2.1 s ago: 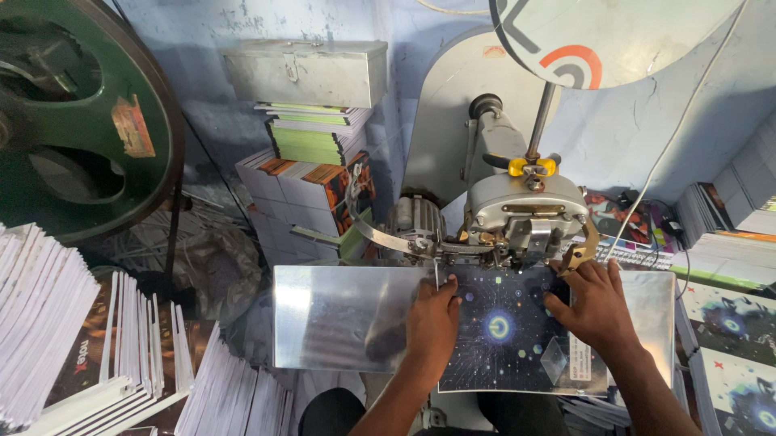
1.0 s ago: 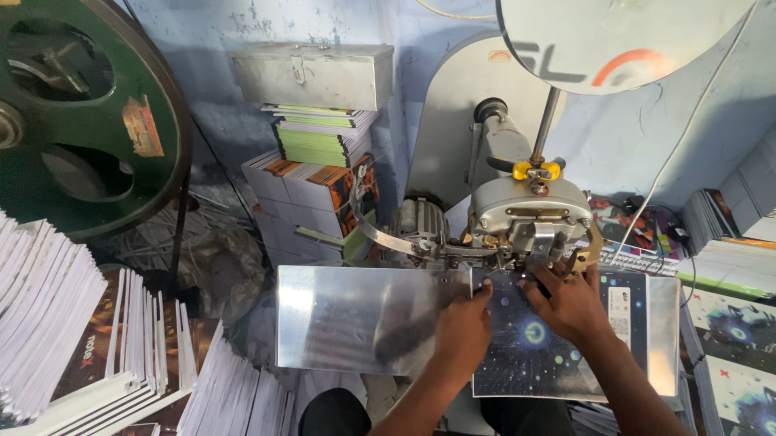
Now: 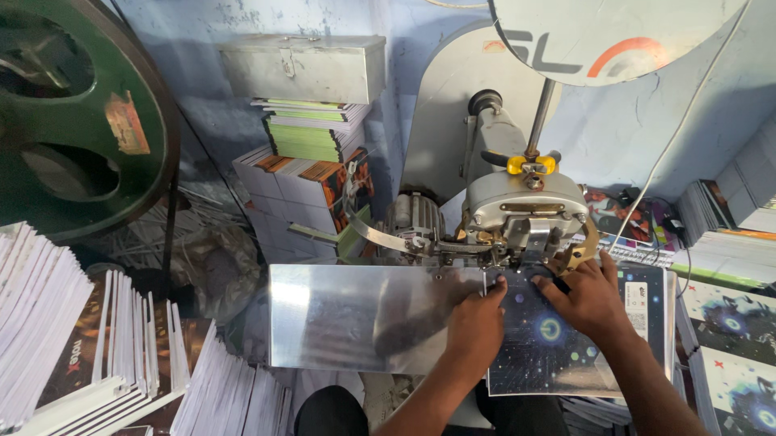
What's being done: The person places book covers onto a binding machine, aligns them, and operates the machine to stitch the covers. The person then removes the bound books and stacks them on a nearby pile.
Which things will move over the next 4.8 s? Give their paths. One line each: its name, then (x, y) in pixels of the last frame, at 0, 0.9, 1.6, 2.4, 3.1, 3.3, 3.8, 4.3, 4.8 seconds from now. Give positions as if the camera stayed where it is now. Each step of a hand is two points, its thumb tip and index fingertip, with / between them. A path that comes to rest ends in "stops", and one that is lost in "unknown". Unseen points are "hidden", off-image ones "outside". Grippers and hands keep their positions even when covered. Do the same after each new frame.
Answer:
dark blue and white notebook with a face and galaxy cover: (575, 329) (580, 335) (619, 337) (691, 327) outside outside (767, 338) (761, 361) outside
left hand: (503, 310)/(504, 279) (502, 317)/(504, 281) (525, 352)/(505, 284) (528, 357)/(507, 331) (695, 380)/(675, 324) (734, 353)/(716, 305) (678, 322)/(671, 310) (646, 323)/(654, 315) (654, 323)/(665, 314)
right hand: (539, 285)/(546, 273) (551, 294)/(564, 286) (615, 300)/(607, 263) (712, 295)/(713, 276) outside outside (652, 368)/(668, 320) (693, 391)/(710, 365) (741, 435)/(744, 400)

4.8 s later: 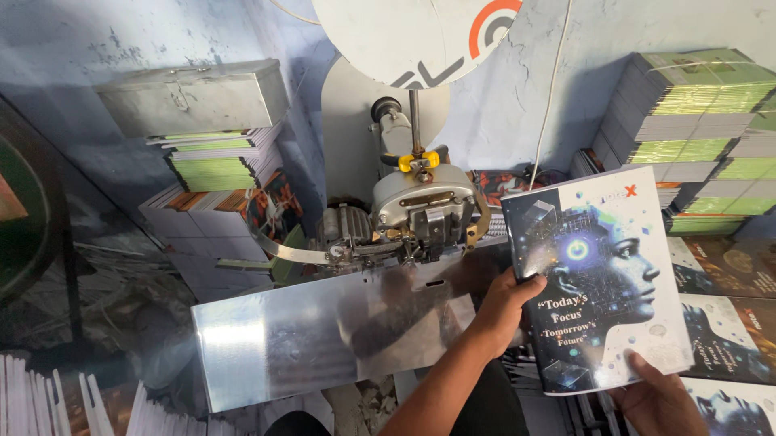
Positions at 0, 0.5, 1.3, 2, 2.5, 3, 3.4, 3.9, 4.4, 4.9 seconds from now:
dark blue and white notebook with a face and galaxy cover: (597, 281) (609, 274) (655, 277) (597, 261) (593, 269) stops
left hand: (543, 278)/(552, 268) (543, 278)/(546, 274) (490, 286)/(478, 269) (484, 298)/(479, 283) (484, 301)/(479, 285) (485, 303)/(476, 280) (477, 308)/(465, 281) (416, 307)/(407, 287) (377, 310)/(366, 289) (337, 313)/(326, 293)
right hand: (633, 355)/(633, 325) (644, 357)/(655, 335) (689, 345)/(702, 337) (610, 307)/(615, 302) (626, 291)/(675, 301) (546, 266)/(574, 228) (503, 280)/(512, 244) (473, 295)/(475, 264) (415, 312)/(407, 286) (388, 306)/(376, 284)

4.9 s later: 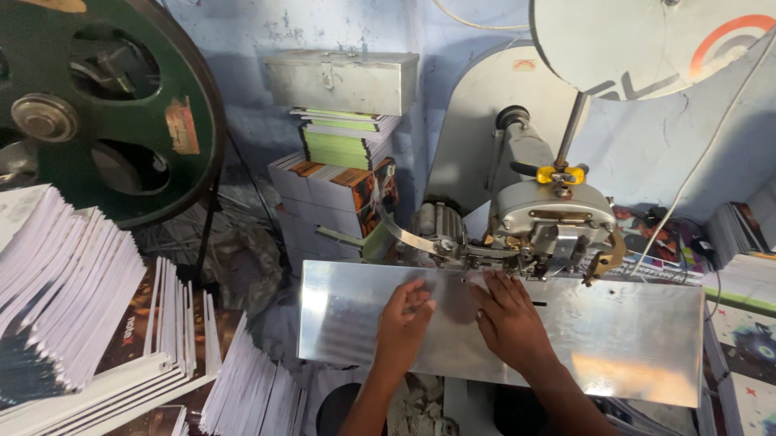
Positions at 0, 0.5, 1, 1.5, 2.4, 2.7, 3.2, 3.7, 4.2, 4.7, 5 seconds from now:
dark blue and white notebook with a face and galaxy cover: (17, 213) (17, 213) (17, 213) (17, 213) outside outside outside outside outside (21, 312) (120, 296)
left hand: (432, 304)/(422, 281) (360, 282)/(346, 257) (225, 265)/(201, 237) (80, 265)/(28, 237) (6, 299)/outside (6, 304)/outside (47, 297)/(43, 270) (109, 321)/(104, 290) (166, 342)/(146, 307) (198, 363)/(181, 323) (195, 344)/(161, 330)
right hand: (482, 312)/(475, 287) (475, 309)/(478, 276) (470, 309)/(477, 269) (471, 310)/(479, 271) (465, 311)/(475, 274) (465, 311)/(477, 273) (441, 327)/(445, 299) (300, 285)/(299, 274) (209, 255)/(183, 286) (206, 283)/(202, 275) (263, 278)/(259, 268)

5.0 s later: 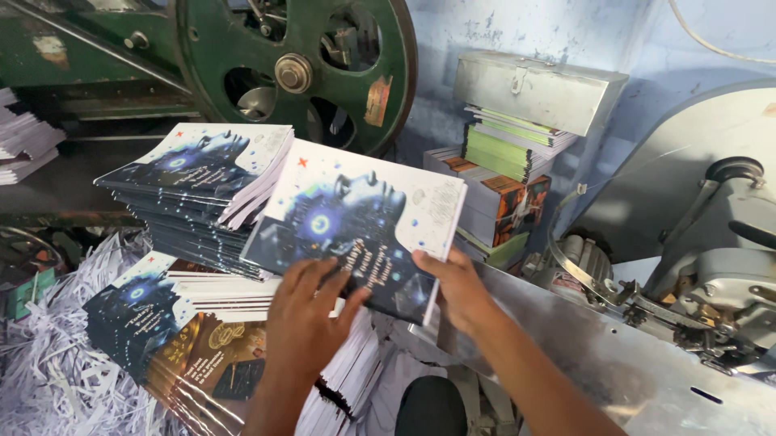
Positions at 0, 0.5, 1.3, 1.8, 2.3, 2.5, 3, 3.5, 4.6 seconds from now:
dark blue and white notebook with a face and galaxy cover: (355, 230) (419, 262) (485, 283) (499, 300) (510, 293) (509, 291) (471, 306) (452, 282) (444, 273)
left hand: (365, 291)/(345, 269) (406, 221)/(404, 167) (468, 243)/(476, 210) (466, 250)/(461, 218) (421, 234)/(419, 231) (414, 261)/(422, 249) (395, 305)/(397, 281) (378, 302)/(378, 277) (352, 271)/(356, 262)
right hand: (418, 255)/(412, 245) (479, 288)/(473, 268) (541, 314)/(532, 296) (556, 327)/(547, 310) (572, 328)/(563, 311) (573, 324)/(559, 311) (546, 319)/(563, 280) (560, 360)/(540, 318) (498, 330)/(493, 312)

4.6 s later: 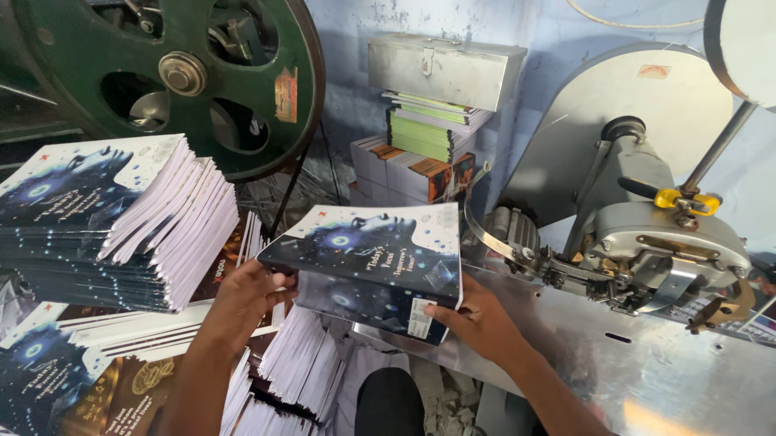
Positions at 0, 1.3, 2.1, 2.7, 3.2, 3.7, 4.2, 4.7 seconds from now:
dark blue and white notebook with a face and galaxy cover: (370, 264) (421, 306) (442, 314) (481, 327) (515, 339) (538, 346) (548, 350) (554, 352)
left hand: (279, 275)/(285, 265) (378, 249)/(372, 251) (400, 256)/(375, 240) (431, 272)/(419, 251) (455, 282)/(452, 262) (477, 291)/(476, 267) (487, 294)/(486, 272) (492, 296)/(491, 273)
right hand: (433, 311)/(428, 294) (492, 298)/(487, 307) (516, 304)/(514, 315) (560, 312)/(558, 328) (602, 321)/(601, 328) (625, 336)/(642, 342) (635, 340)/(652, 304) (642, 343)/(657, 304)

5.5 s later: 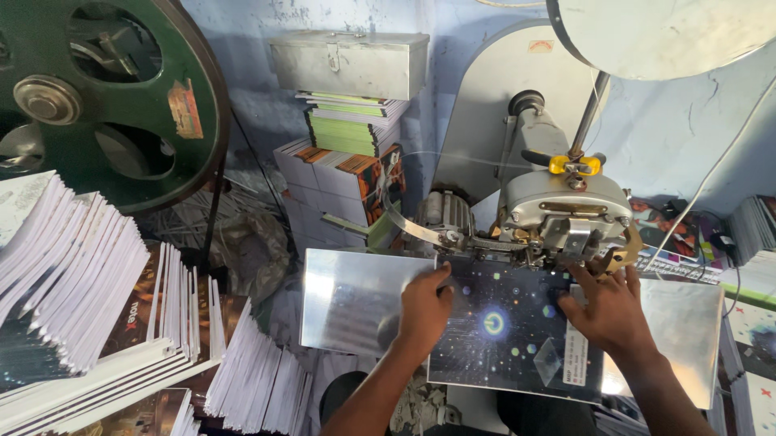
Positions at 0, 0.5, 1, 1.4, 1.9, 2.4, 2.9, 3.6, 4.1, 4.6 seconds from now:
dark blue and white notebook with a face and galaxy cover: (518, 327) (537, 330) (542, 332) (546, 331) (568, 332) (581, 336) (594, 339) (608, 342) stops
left hand: (448, 287)/(447, 262) (463, 296)/(466, 267) (469, 296)/(472, 269) (475, 299)/(477, 271) (492, 299)/(496, 269) (505, 303)/(509, 276) (517, 310)/(519, 279) (530, 313)/(532, 280) (531, 312)/(532, 280) (541, 334)/(530, 276)
right hand: (563, 299)/(570, 262) (569, 302)/(575, 264) (575, 302)/(580, 267) (578, 302)/(588, 267) (567, 282)/(567, 274) (563, 286)/(565, 270) (575, 288)/(570, 270) (587, 291)/(586, 281) (589, 290)/(591, 293) (609, 318)/(606, 271)

